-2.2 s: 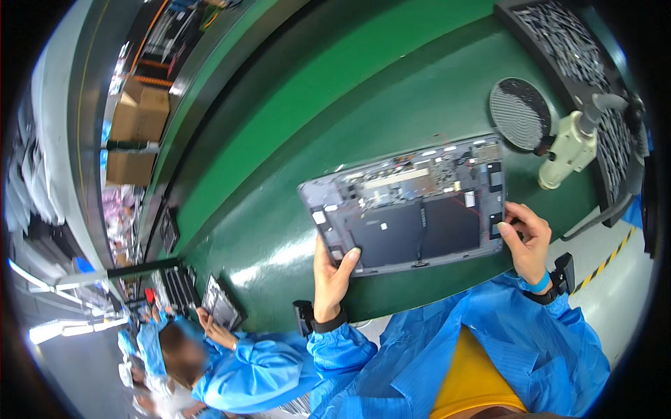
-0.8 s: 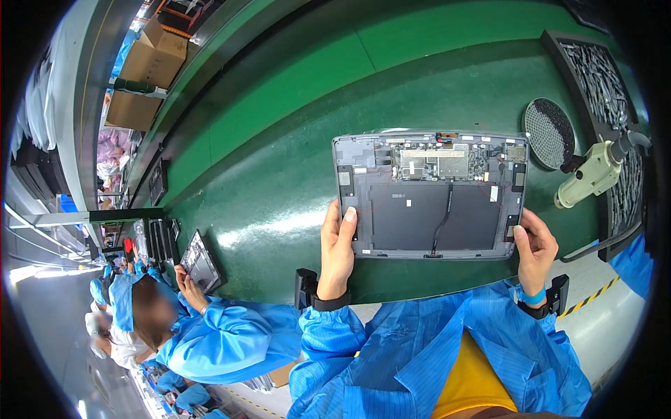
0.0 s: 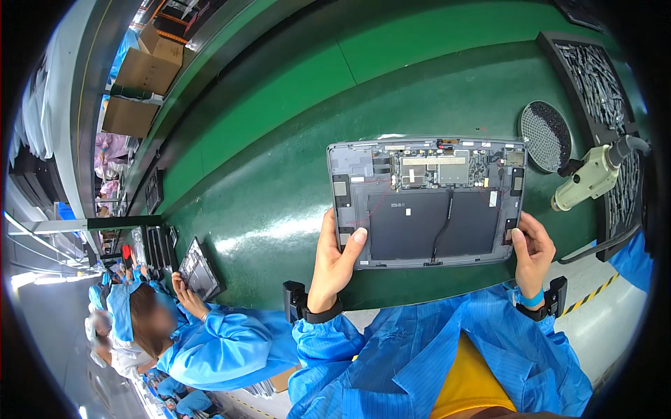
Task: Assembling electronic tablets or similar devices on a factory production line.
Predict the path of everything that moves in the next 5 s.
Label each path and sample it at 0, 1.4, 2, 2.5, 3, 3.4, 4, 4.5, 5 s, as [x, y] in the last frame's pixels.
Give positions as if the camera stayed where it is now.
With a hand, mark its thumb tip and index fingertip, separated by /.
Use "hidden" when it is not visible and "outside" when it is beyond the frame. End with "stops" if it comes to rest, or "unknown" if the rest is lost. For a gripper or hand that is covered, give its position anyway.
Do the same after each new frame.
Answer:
open tablet chassis with dark battery: [427, 203] [386, 42] stops
pale green electric screwdriver: [586, 178] [586, 178] [555, 161] [586, 134] stops
left hand: [361, 229]/[350, 204] [417, 108]/[417, 98] [503, 179]/[506, 172] [533, 268]/[533, 267] [562, 258]/[569, 256] [585, 275]/[592, 265] [587, 283]/[600, 267] [604, 265]/[605, 272] [599, 299]/[603, 279]
right hand: [515, 232]/[519, 212] [583, 308]/[577, 299] [535, 197]/[543, 161] unknown

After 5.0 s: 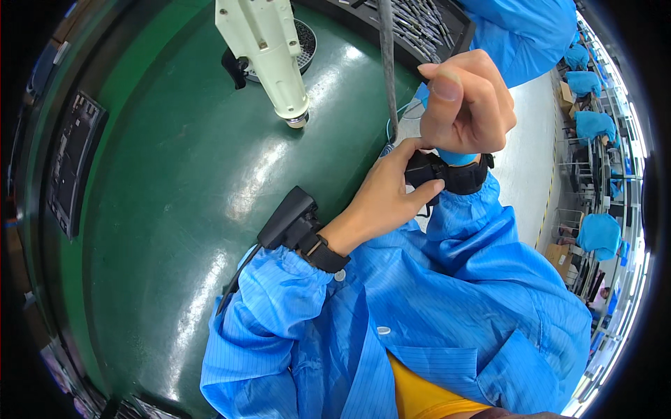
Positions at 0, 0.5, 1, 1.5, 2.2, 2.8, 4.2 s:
left hand: [443, 178]/[433, 150] [455, 203]/[447, 166] [459, 211]/[456, 164] [458, 201]/[454, 160] [415, 166]/[418, 150] [405, 189]/[407, 182] [470, 200]/[456, 174]
right hand: [427, 59]/[434, 68] [516, 40]/[490, 44] [514, 33]/[521, 49] [554, 68]/[536, 93] [455, 47]/[465, 79] [470, 48]/[474, 76] [413, 71]/[422, 87]

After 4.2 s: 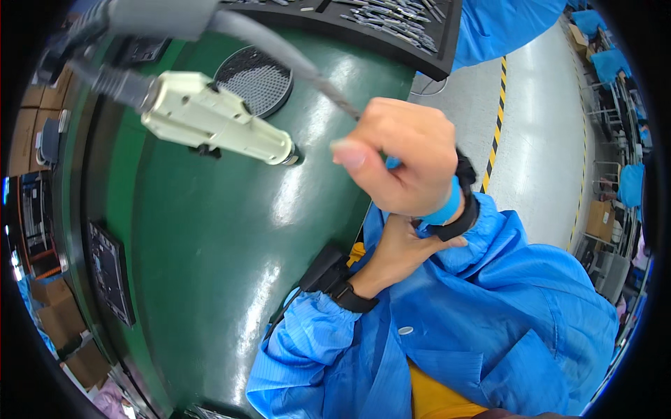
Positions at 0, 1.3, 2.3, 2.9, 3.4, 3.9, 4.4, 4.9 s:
left hand: [464, 240]/[451, 203] [444, 146]/[426, 123] [289, 131]/[291, 128] [162, 265]/[172, 262] [183, 293]/[189, 289] [213, 290]/[184, 258] [213, 297]/[186, 264] [169, 292]/[176, 289]

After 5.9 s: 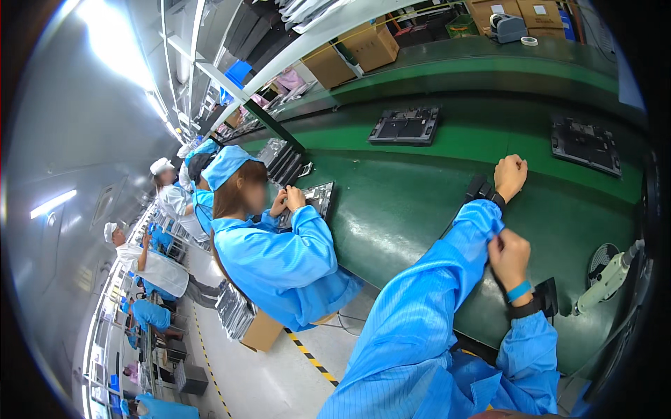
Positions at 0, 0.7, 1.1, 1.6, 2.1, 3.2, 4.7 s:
open tablet chassis with loose black cable: [585, 146] [579, 155] [575, 145] [541, 141] [518, 209] [503, 255] [503, 260]
small black speaker module: hidden hidden hidden [535, 136] [535, 136] [496, 284] [493, 261]
left hand: [523, 160]/[519, 167] [556, 142]/[541, 141] [562, 140]/[549, 131] [518, 134]/[515, 132] [482, 207]/[478, 203] [465, 219]/[461, 222] [480, 253]/[484, 238]
right hand: [493, 238]/[498, 244] [478, 262]/[484, 247] [478, 267]/[486, 247] [474, 246]/[476, 250] [461, 282]/[463, 281] [500, 276]/[506, 272] [489, 243]/[490, 244]

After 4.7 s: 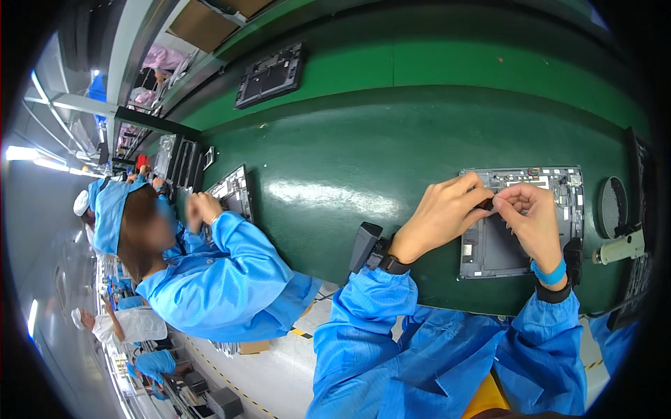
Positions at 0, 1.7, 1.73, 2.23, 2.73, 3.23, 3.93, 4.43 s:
pale green electric screwdriver: [621, 248] [621, 248] [621, 248] [621, 248] [621, 248] [621, 248] [621, 248] [618, 216]
small black speaker module: [486, 204] [470, 216] [470, 217] [466, 217] [459, 219] [455, 217] [453, 217] [413, 187]
thin beige pry stick: hidden [444, 209] [444, 208] [442, 230] [442, 230] [442, 234] hidden hidden
left hand: [485, 215]/[489, 195] [460, 170]/[464, 166] [460, 170]/[464, 165] [459, 218]/[461, 166] [459, 222]/[462, 168] [471, 220]/[460, 172] [475, 212]/[468, 172] [458, 198]/[458, 157]
right hand: [497, 201]/[497, 200] [481, 215]/[477, 202] [482, 214]/[477, 203] [485, 206]/[479, 197] [482, 202]/[478, 195] [483, 207]/[480, 204] [622, 288]/[632, 267] [625, 218]/[615, 186]

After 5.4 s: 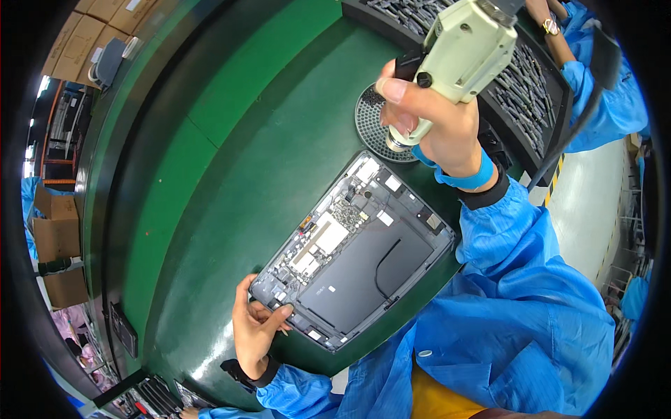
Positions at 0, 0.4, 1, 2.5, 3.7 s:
open tablet chassis with loose black cable: [351, 251] [354, 247] [343, 254] [311, 299] [313, 280]
pale green electric screwdriver: [453, 68] [448, 75] [455, 74] [226, 338] [404, 103]
thin beige pry stick: hidden hidden [284, 336] hidden [265, 346]
left hand: [289, 308]/[256, 275] [287, 311]/[254, 278] [290, 311]/[257, 280] [279, 304]/[255, 284] [248, 310]/[237, 293]
right hand: [389, 85]/[371, 76] [379, 87]/[365, 79] [418, 71]/[379, 60] [213, 333]/[214, 326] [324, 123]/[321, 115]

